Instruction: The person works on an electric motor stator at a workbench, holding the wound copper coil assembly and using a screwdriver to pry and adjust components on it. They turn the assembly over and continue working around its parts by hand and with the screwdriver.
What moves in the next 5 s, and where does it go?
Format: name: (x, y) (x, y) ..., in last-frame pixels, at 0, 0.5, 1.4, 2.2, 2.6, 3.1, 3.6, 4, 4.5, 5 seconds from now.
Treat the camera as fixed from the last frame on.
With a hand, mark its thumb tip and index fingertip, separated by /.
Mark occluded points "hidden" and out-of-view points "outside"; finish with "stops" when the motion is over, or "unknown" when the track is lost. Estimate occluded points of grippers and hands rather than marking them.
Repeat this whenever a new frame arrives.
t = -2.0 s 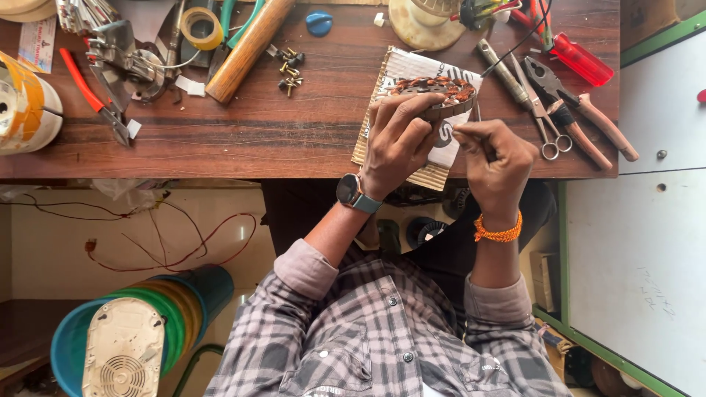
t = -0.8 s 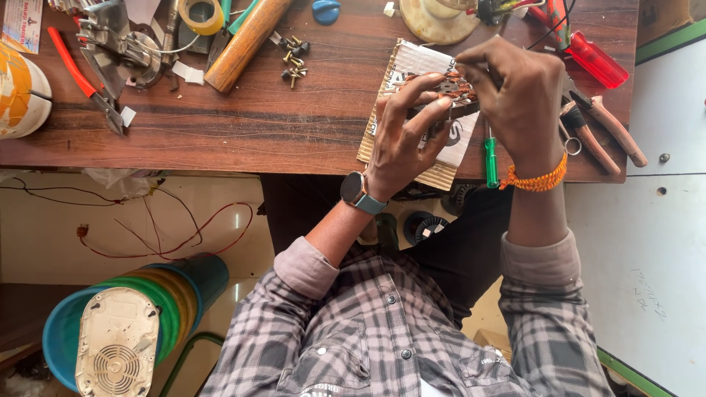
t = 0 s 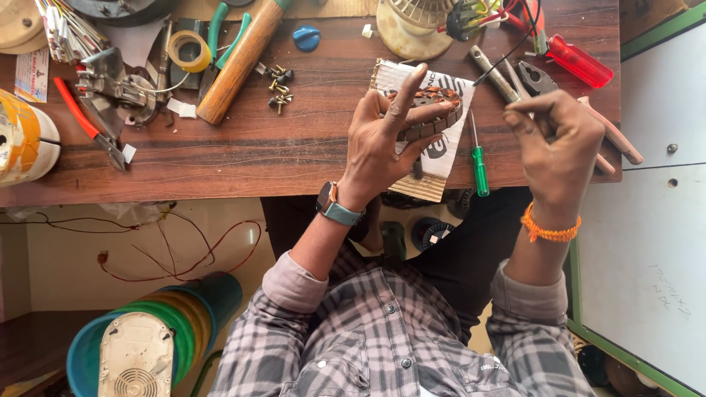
left hand: (442, 138)/(422, 75) (438, 136)/(413, 76) (432, 135)/(424, 123) (436, 134)/(425, 112) (433, 133)/(421, 103) (430, 134)/(413, 85) (430, 134)/(437, 101) (432, 135)/(442, 113) (445, 148)/(432, 146) (430, 138)/(411, 143)
right hand: (507, 110)/(515, 109) (465, 170)/(465, 165) (439, 162)/(438, 159) (458, 105)/(463, 105) (438, 75)/(435, 72) (495, 97)/(501, 96) (466, 141)/(465, 136) (437, 152)/(436, 145) (450, 170)/(448, 162) (468, 147)/(473, 145)

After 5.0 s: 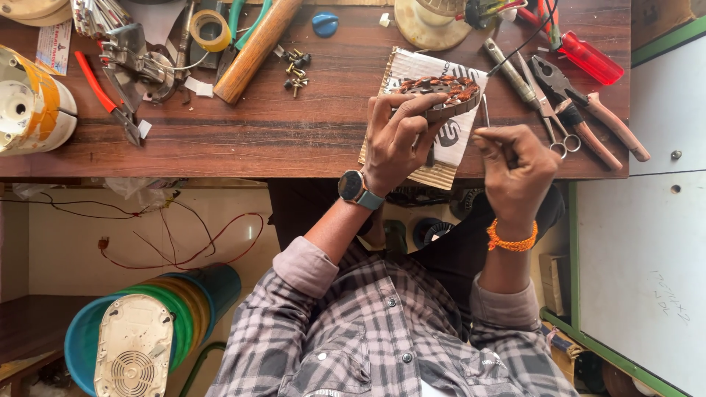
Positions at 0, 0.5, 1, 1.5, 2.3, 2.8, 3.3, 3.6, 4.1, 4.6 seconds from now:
left hand: (443, 123)/(424, 127) (446, 121)/(427, 116) (450, 123)/(432, 115) (450, 122)/(453, 87) (446, 120)/(459, 94) (446, 123)/(467, 111) (457, 125)/(443, 98) (447, 121)/(442, 100) (447, 121)/(442, 99) (446, 120)/(442, 94)
right hand: (479, 134)/(485, 132) (470, 130)/(475, 126) (474, 87)/(485, 88) (473, 54)/(473, 49) (484, 130)/(483, 126) (448, 146)/(447, 141) (457, 156)/(453, 150) (464, 151)/(460, 146) (485, 104)/(492, 106) (458, 100)/(469, 102)

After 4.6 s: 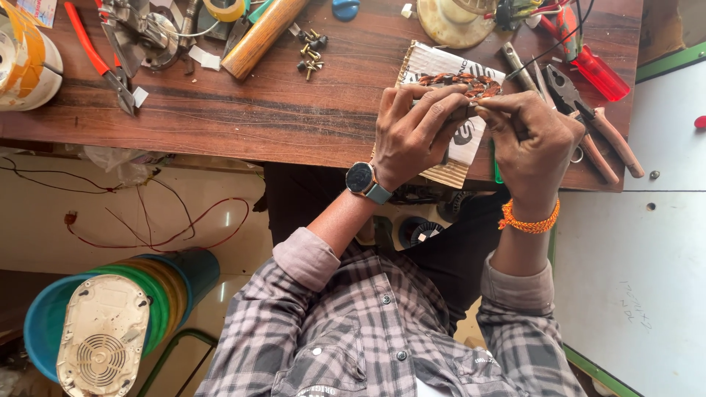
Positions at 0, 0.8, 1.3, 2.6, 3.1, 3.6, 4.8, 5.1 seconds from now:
copper-wound motor stator: (458, 93) (458, 93) (459, 92) (406, 74) (403, 71) stops
printed corrugated cardboard piece: (440, 116) (440, 116) (440, 116) (379, 93) stops
left hand: (461, 119)/(463, 93) (469, 122)/(475, 92) (459, 119)/(470, 92) (430, 107)/(423, 57) (403, 83)/(409, 60) (406, 87)/(412, 59) (415, 86)/(404, 44) (414, 91)/(426, 41)
right hand: (480, 100)/(490, 103) (502, 66)/(505, 62) (499, 129)/(504, 126) (413, 144)/(408, 138) (438, 99)/(435, 95) (434, 44)/(435, 40) (433, 25)/(434, 20) (441, 29)/(433, 21)

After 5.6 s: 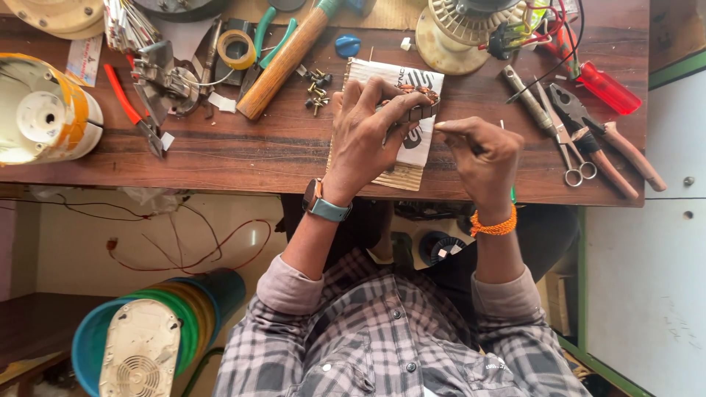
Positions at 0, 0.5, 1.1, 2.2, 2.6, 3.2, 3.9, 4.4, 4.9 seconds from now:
left hand: (415, 123)/(427, 97) (421, 137)/(427, 97) (407, 122)/(402, 93) (419, 123)/(423, 96) (414, 125)/(418, 94) (432, 137)/(428, 98) (417, 123)/(412, 103) stops
right hand: (444, 129)/(441, 122) (414, 145)/(412, 139) (428, 136)/(428, 131) (442, 103)/(445, 98) (440, 113)/(440, 108) (425, 151)/(423, 147) (436, 107)/(444, 104) (447, 122)/(454, 121) (436, 98)/(442, 98)

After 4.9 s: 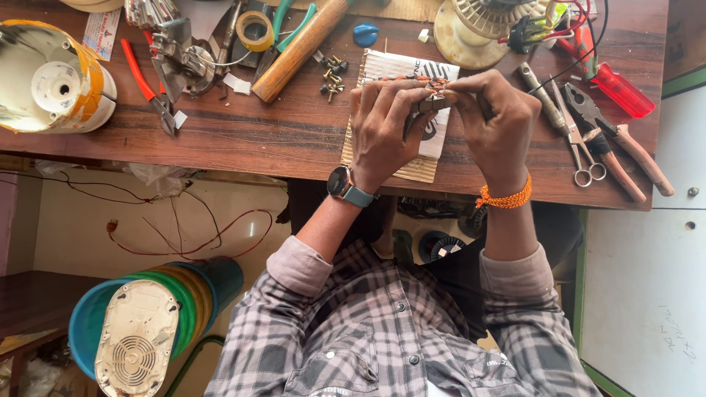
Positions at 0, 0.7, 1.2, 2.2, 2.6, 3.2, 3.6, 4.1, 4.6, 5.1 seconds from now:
left hand: (432, 111)/(427, 90) (433, 112)/(429, 89) (431, 112)/(439, 80) (415, 114)/(425, 79) (446, 121)/(442, 82) (432, 111)/(435, 88) (432, 112)/(434, 80) (427, 113)/(444, 81) (427, 115)/(442, 86) (447, 131)/(439, 87)
right hand: (451, 88)/(458, 88) (447, 75)/(454, 75) (435, 56)/(438, 56) (425, 127)/(428, 125) (434, 153)/(434, 149) (463, 100)/(471, 100) (452, 76)/(458, 72) (461, 83)/(465, 77) (458, 112)/(459, 101) (444, 139)/(442, 130)

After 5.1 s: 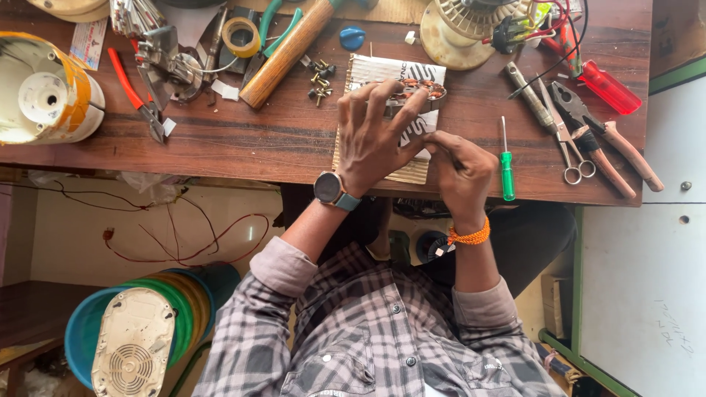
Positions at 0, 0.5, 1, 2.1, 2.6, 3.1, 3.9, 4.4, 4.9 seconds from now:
left hand: (434, 133)/(424, 90) (420, 116)/(414, 91) (420, 116)/(410, 95) (421, 115)/(413, 94) (422, 115)/(425, 87) (416, 116)/(416, 91) (417, 114)/(430, 87) (416, 117)/(430, 87) (437, 123)/(437, 94)
right hand: (431, 142)/(429, 133) (436, 135)/(439, 130) (440, 104)/(445, 99) (438, 98)/(445, 97) (422, 61)/(423, 61) (450, 104)/(456, 102) (444, 98)/(449, 99) (428, 127)/(429, 126) (446, 154)/(450, 151)

